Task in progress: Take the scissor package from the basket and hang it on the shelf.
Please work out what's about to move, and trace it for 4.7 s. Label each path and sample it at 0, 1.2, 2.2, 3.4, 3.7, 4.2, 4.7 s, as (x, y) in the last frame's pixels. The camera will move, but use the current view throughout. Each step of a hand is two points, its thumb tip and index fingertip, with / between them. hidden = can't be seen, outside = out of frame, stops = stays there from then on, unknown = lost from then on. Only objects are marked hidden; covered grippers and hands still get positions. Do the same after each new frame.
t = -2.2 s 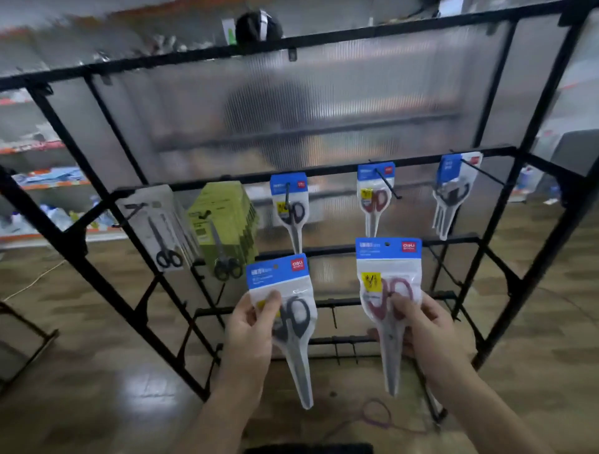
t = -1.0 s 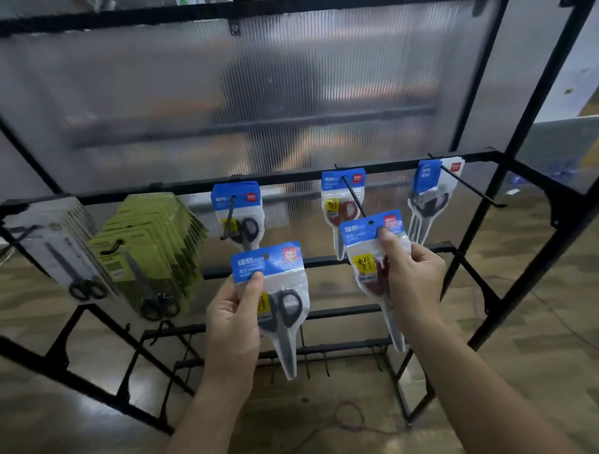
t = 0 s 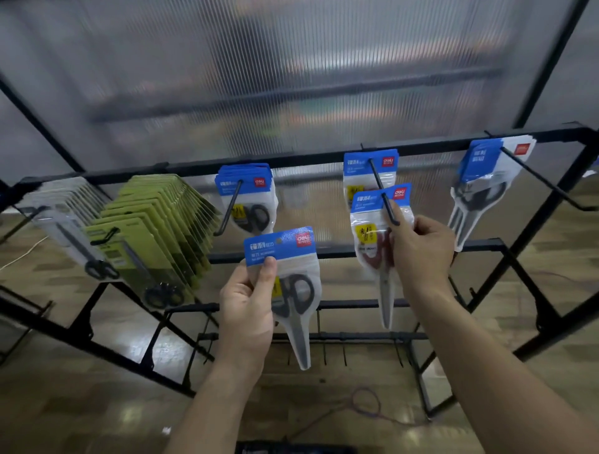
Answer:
black scissors in blue-topped pouch: (290, 288) (325, 264) (302, 267) (185, 302) (233, 285) (235, 282) (249, 214)
red scissors in blue-topped pouch: (380, 243) (370, 184) (395, 229) (328, 311) (342, 315) (342, 317) (351, 316)
red scissors in blue-topped pouch: (369, 175) hidden (361, 226) (311, 310) (322, 319) (321, 321) (329, 320)
left hand: (269, 258)/(283, 258) (307, 234)/(318, 229) (281, 237)/(292, 235) (162, 260)/(169, 261) (214, 243)/(222, 243) (214, 245)/(223, 245) (232, 194)/(239, 207)
right hand: (390, 207)/(385, 231) (364, 207)/(371, 197) (405, 206)/(412, 206) (329, 271)/(335, 255) (345, 278)/(352, 265) (345, 281)/(354, 266) (354, 282)/(360, 268)

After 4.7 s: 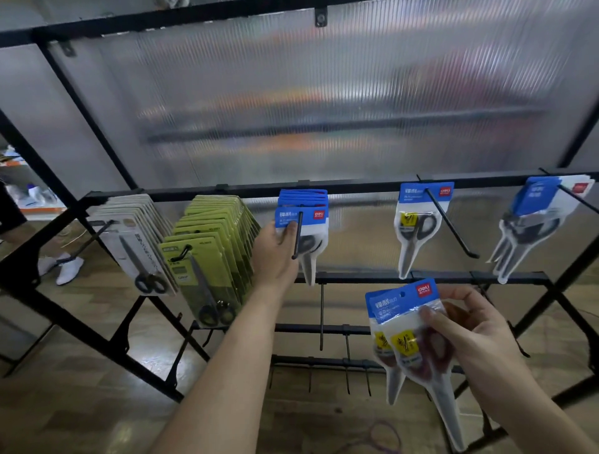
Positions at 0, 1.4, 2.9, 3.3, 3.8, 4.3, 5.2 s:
black scissors in blue-topped pouch: (308, 238) (289, 339) (198, 394) (209, 389) (243, 374) (414, 322) (476, 303)
red scissors in blue-topped pouch: (421, 346) (408, 351) (313, 297) (315, 298) (308, 232) (303, 239) (303, 239)
red scissors in blue-topped pouch: (385, 348) (375, 361) (281, 317) (283, 315) (289, 248) hidden hidden
black scissors in blue-topped pouch: hidden (330, 315) (236, 355) (245, 352) (280, 339) (446, 294) (499, 261)
left hand: (295, 218)/(297, 230) (275, 290)/(280, 282) (169, 372)/(179, 353) (180, 365)/(189, 343) (221, 350)/(226, 334) (400, 286)/(401, 277) (464, 271)/(471, 261)
right hand: (424, 311)/(427, 298) (413, 313)/(416, 300) (316, 263)/(315, 262) (318, 261)/(318, 261) (316, 208)/(315, 216) (412, 299)/(408, 293) (468, 292)/(460, 279)

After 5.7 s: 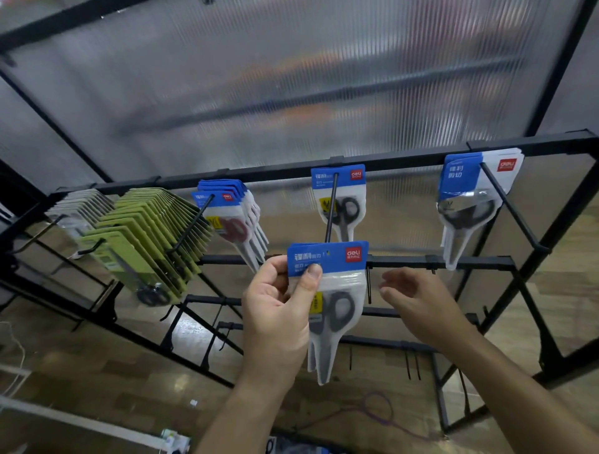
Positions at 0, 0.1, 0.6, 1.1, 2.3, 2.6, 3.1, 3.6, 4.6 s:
black scissors in blue-topped pouch: (330, 303) (330, 303) (332, 296) (343, 211) (338, 217) stops
left hand: (315, 268)/(313, 261) (316, 269)/(313, 263) (315, 252)/(313, 247) (330, 186)/(324, 189) outside outside outside outside outside
right hand: (380, 288)/(380, 271) (377, 288)/(378, 271) (371, 294)/(372, 276) (387, 296)/(387, 278) outside outside outside outside outside

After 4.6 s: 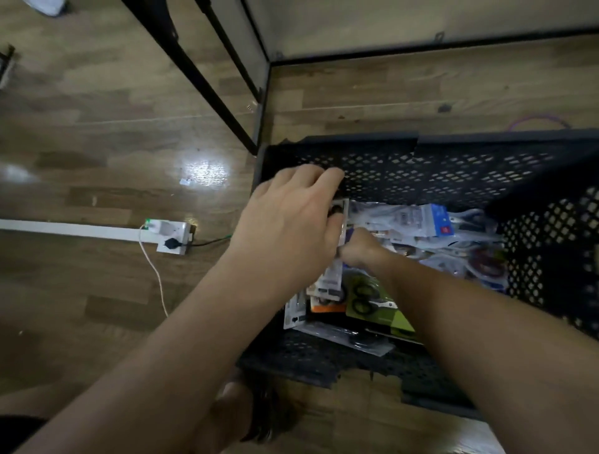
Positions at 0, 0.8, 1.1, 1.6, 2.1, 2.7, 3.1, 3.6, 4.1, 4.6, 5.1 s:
scissors on white card: (333, 262) (362, 267) (360, 269) (348, 269) (363, 267) (324, 266) (290, 245) hidden hidden hidden hidden
scissors on green card: (376, 304) (376, 304) (414, 309) (403, 304) (414, 303) (430, 274) (510, 277) hidden hidden hidden hidden
left hand: (338, 212)/(337, 171) (354, 238)/(353, 230) (347, 247)/(351, 239) (337, 247)/(341, 239) (348, 237)/(356, 231) (313, 242)/(323, 238) (280, 227)/(286, 215) unknown
right hand: (333, 255)/(341, 251) (424, 267)/(429, 275) (422, 302)/(425, 281) (424, 330)/(419, 275) (429, 309)/(431, 303) (430, 295)/(431, 274) (501, 345)/(578, 240) unknown

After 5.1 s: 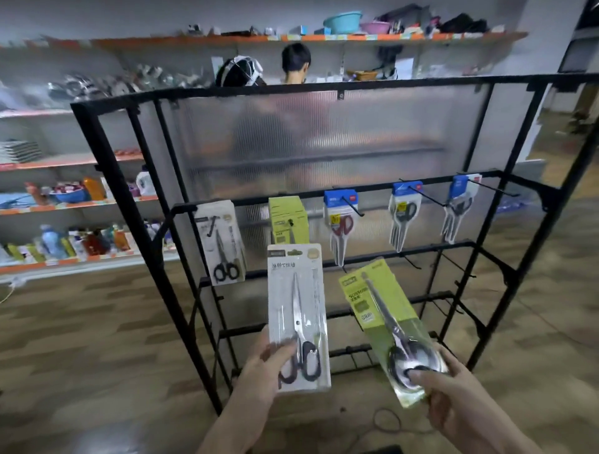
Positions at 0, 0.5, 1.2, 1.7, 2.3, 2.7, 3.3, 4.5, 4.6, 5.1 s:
scissors on white card: (298, 316) (287, 324) (294, 318) (229, 285) (206, 278) (200, 275) (211, 253) (233, 247) stops
scissors on green card: (391, 330) (398, 333) (397, 308) (306, 284) (288, 263) (286, 251) (286, 251) (298, 254) stops
left hand: (304, 339)/(291, 320) (284, 359)/(283, 338) (283, 346)/(285, 345) (224, 287)/(225, 312) (205, 282)/(214, 306) (203, 280)/(210, 301) (209, 255)/(216, 265) (302, 311)/(297, 290) (325, 316)/(319, 292) (359, 349)/(347, 316)
right hand: (403, 387)/(399, 353) (385, 377)/(375, 355) (382, 331)/(374, 320) (305, 301)/(307, 297) (288, 253)/(294, 261) (284, 247)/(294, 261) (279, 273)/(289, 262) (354, 323)/(352, 288) (373, 334)/(368, 299) (392, 363)/(389, 314)

